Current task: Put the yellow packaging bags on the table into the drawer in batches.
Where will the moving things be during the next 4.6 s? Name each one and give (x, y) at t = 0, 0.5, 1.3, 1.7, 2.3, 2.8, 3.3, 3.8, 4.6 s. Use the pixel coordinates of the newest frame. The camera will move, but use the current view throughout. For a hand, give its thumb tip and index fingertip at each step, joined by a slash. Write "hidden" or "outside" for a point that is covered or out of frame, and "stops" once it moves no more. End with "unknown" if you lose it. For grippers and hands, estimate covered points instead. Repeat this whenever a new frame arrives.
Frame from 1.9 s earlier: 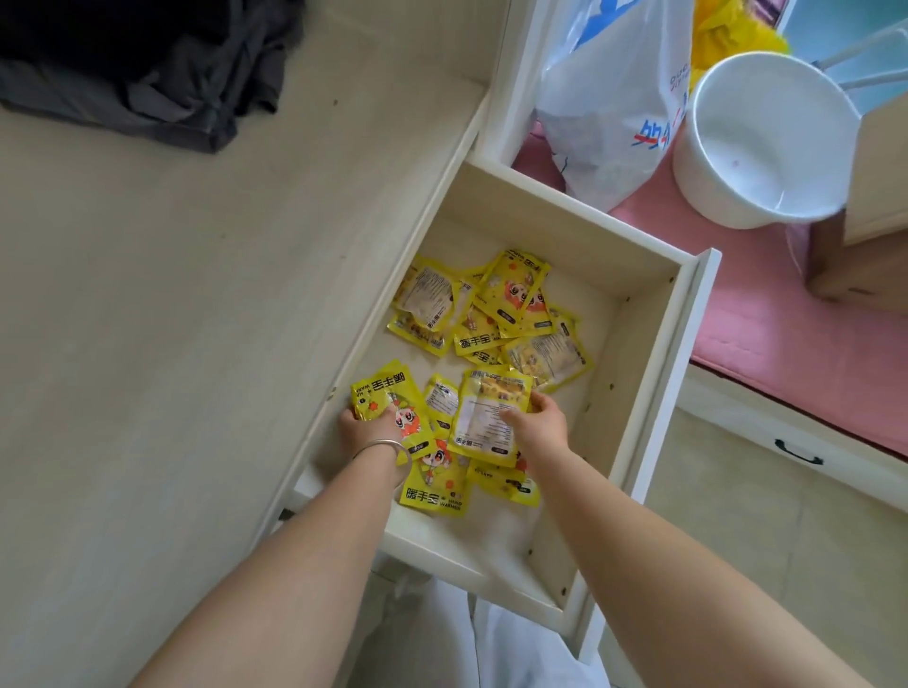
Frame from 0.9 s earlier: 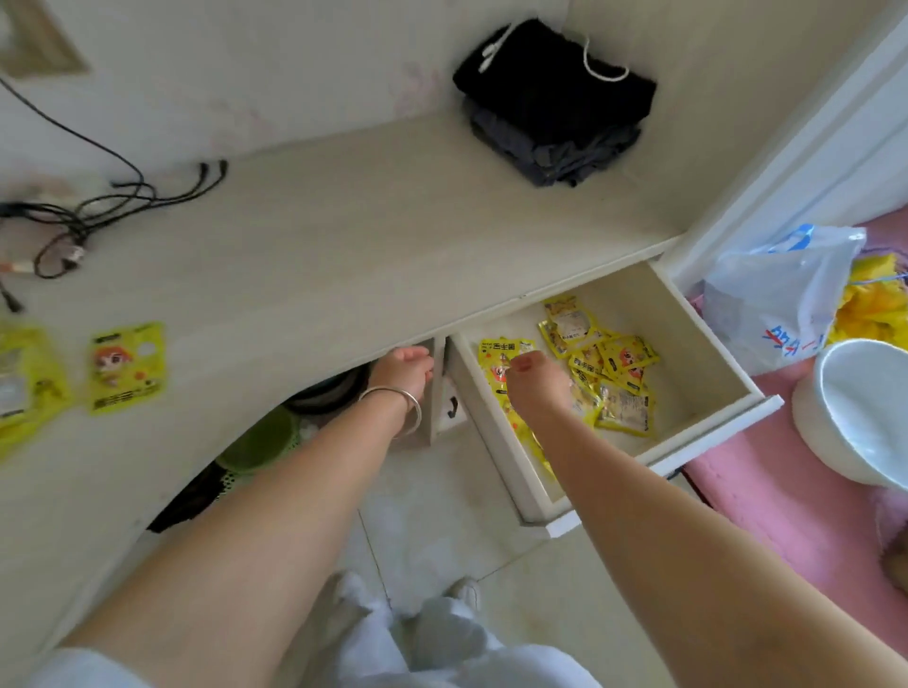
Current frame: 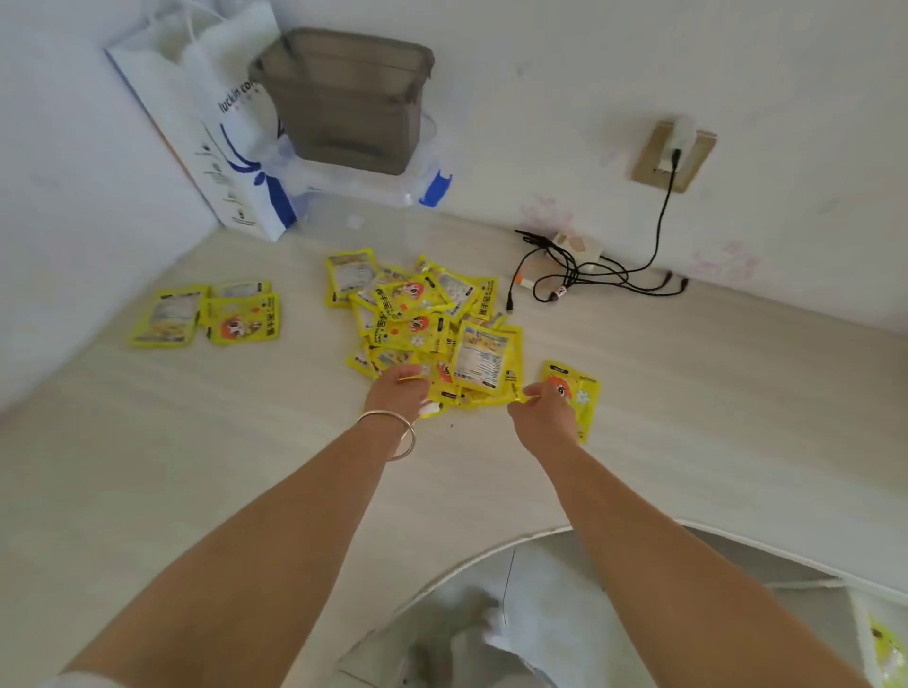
yellow packet bunch: hidden (384, 279) (390, 281) (397, 287) (382, 282) (415, 307) (600, 387) outside outside
yellow packet bunch: hidden (411, 293) (399, 321) (411, 324) (448, 306) (459, 325) (646, 426) outside outside
left hand: (430, 385)/(429, 372) (363, 352)/(363, 340) (376, 289)/(357, 299) (390, 297)/(373, 305) (370, 295)/(369, 305) (419, 291)/(423, 317) (625, 374)/(590, 387) outside outside/(892, 667)
right hand: (515, 405)/(523, 390) (418, 345)/(420, 317) (403, 341)/(397, 301) (415, 331)/(397, 312) (447, 296)/(449, 299) (457, 306)/(448, 305) (653, 407)/(639, 408) outside outside

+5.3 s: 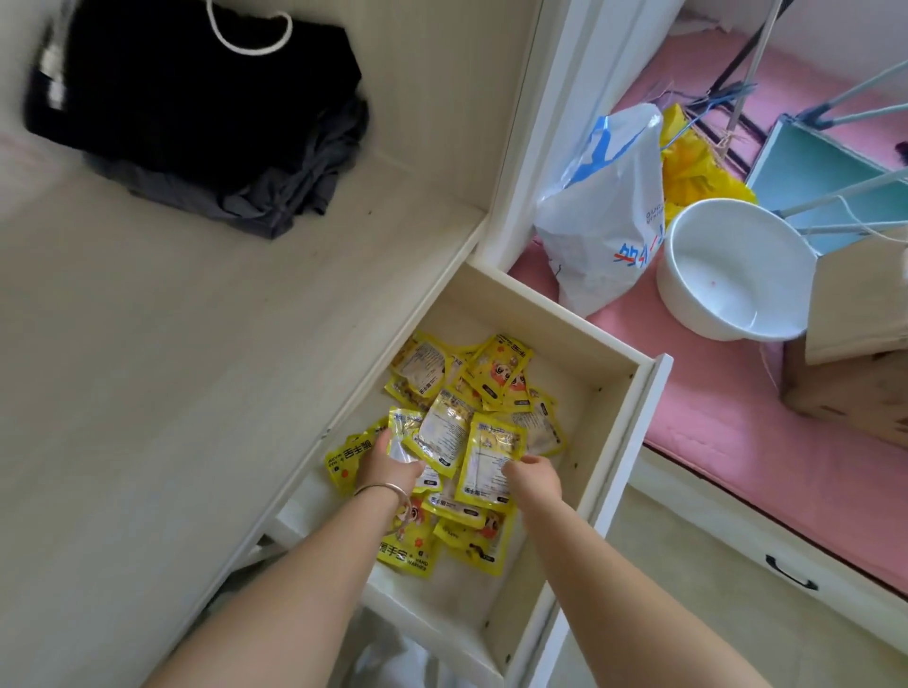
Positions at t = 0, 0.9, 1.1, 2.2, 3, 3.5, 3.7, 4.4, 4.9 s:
yellow packet bunch: (491, 461) (468, 455) stops
left hand: (424, 460)/(390, 426) outside outside unknown
right hand: (512, 469)/(523, 455) outside outside unknown

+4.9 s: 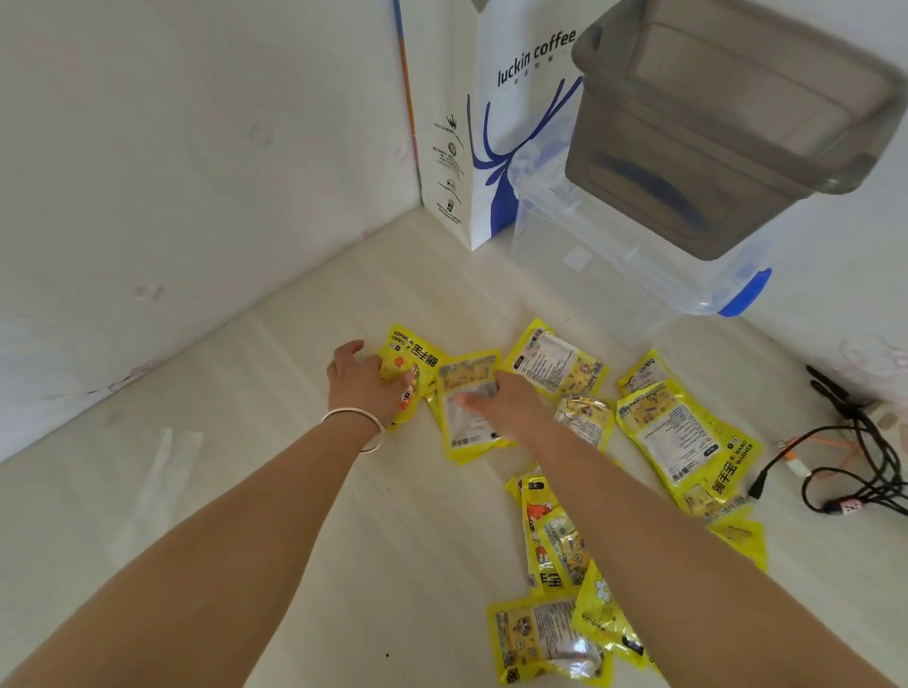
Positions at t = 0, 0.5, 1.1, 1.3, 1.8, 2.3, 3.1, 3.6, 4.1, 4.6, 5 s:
yellow packet bunch: (407, 369) (403, 395) (571, 463) (712, 619) outside outside outside outside outside hidden hidden
yellow packet: (470, 404) (456, 416) (675, 510) outside outside hidden outside outside outside hidden hidden
left hand: (407, 374)/(386, 379) (413, 405)/(386, 370) (607, 501)/(578, 451) (786, 687)/(710, 579) outside unknown
right hand: (456, 392)/(467, 393) (441, 399)/(462, 390) (660, 488)/(680, 480) outside outside outside outside outside outside outside outside

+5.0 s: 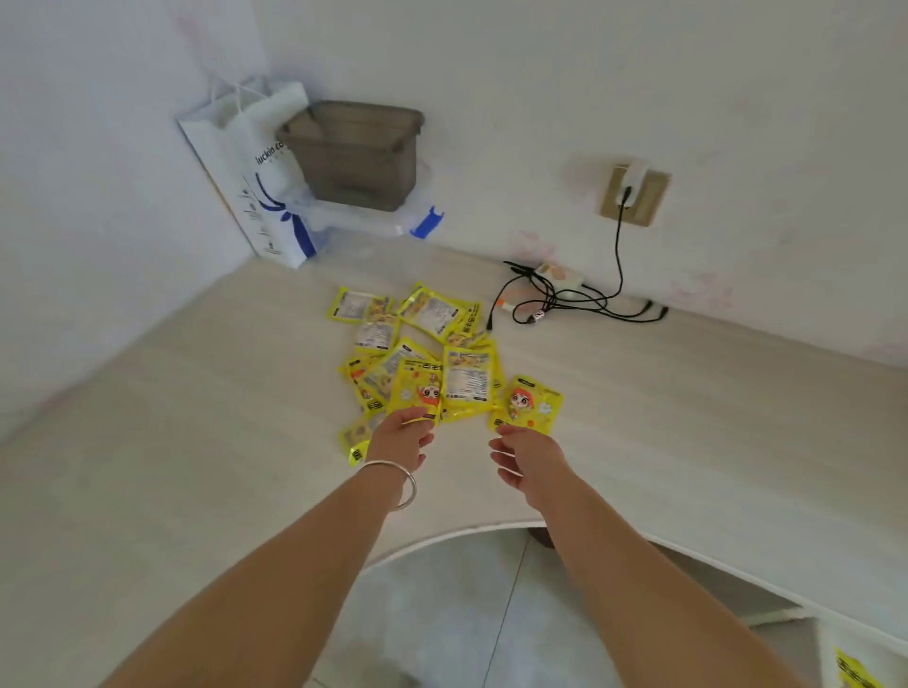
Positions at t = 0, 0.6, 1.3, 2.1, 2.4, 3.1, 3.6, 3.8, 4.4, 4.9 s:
yellow packet bunch: (417, 389) (417, 389) (419, 390) (409, 389) (408, 390) (410, 385) (469, 374) (543, 412) outside outside
yellow packet bunch: (467, 376) (467, 376) (465, 371) (443, 388) (441, 399) (451, 391) (538, 383) (612, 436) outside outside
left hand: (430, 426)/(430, 415) (383, 398)/(386, 387) (432, 391)/(387, 354) (421, 379)/(390, 389) (414, 380)/(384, 379) (415, 370)/(399, 378) (474, 365)/(474, 359) (554, 406)/(546, 405) outside outside
right hand: (508, 443)/(495, 431) (464, 384)/(461, 371) (447, 384)/(489, 354) (441, 388)/(462, 381) (439, 398)/(462, 396) (444, 392)/(466, 387) (540, 381)/(545, 379) (604, 435)/(603, 433) outside outside

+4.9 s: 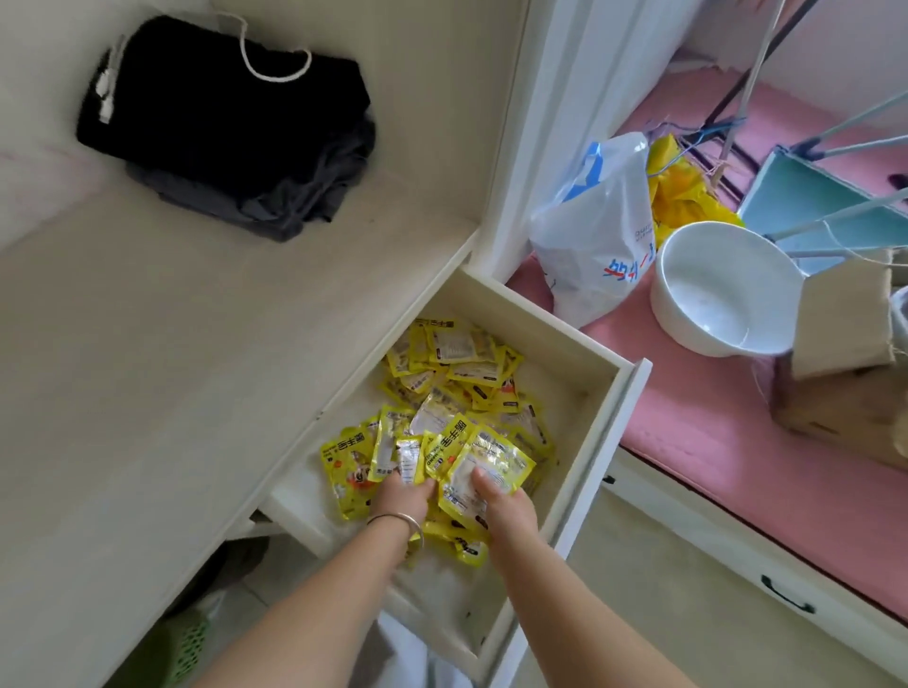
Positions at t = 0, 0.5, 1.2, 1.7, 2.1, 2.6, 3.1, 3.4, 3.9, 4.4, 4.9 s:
yellow packet bunch: (410, 461) (364, 416) (346, 426) hidden hidden hidden hidden hidden hidden hidden hidden
yellow packet bunch: (480, 474) (428, 417) (409, 392) stops
left hand: (429, 477)/(422, 481) (389, 427)/(353, 420) (377, 452)/(377, 438) outside outside outside outside outside outside outside outside
right hand: (472, 469)/(480, 482) (426, 411)/(459, 421) (400, 428)/(400, 413) outside outside outside outside outside outside outside outside/(81, 682)

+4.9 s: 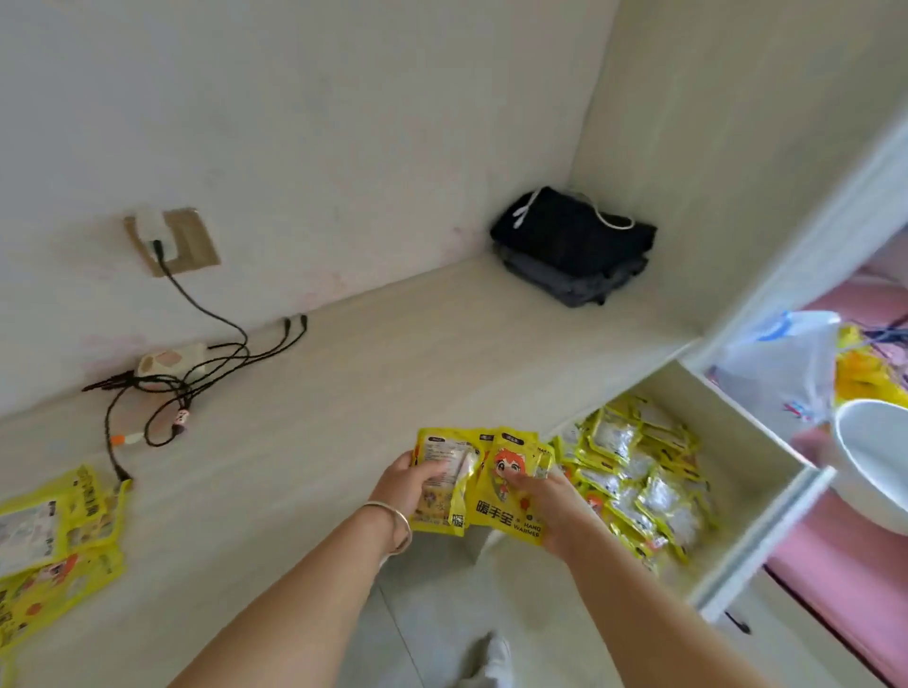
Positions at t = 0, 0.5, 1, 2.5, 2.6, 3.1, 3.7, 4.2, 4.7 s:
yellow packet bunch: (447, 479) (672, 478) (675, 460) hidden hidden hidden hidden hidden hidden
yellow packet bunch: (511, 485) (723, 515) (723, 497) (760, 466) (760, 466) hidden hidden hidden hidden
left hand: (447, 469)/(447, 459) (694, 464)/(651, 456) (693, 454)/(646, 428) (637, 384)/(630, 373) (594, 388)/(579, 373) (210, 597)/(179, 580) outside outside outside
right hand: (495, 472)/(498, 468) (705, 501)/(705, 507) (717, 499)/(719, 495) (660, 392)/(659, 387) (621, 396)/(621, 380) (319, 534)/(318, 489) (75, 601)/(76, 567) (39, 526)/(39, 504) (13, 557)/(38, 489)

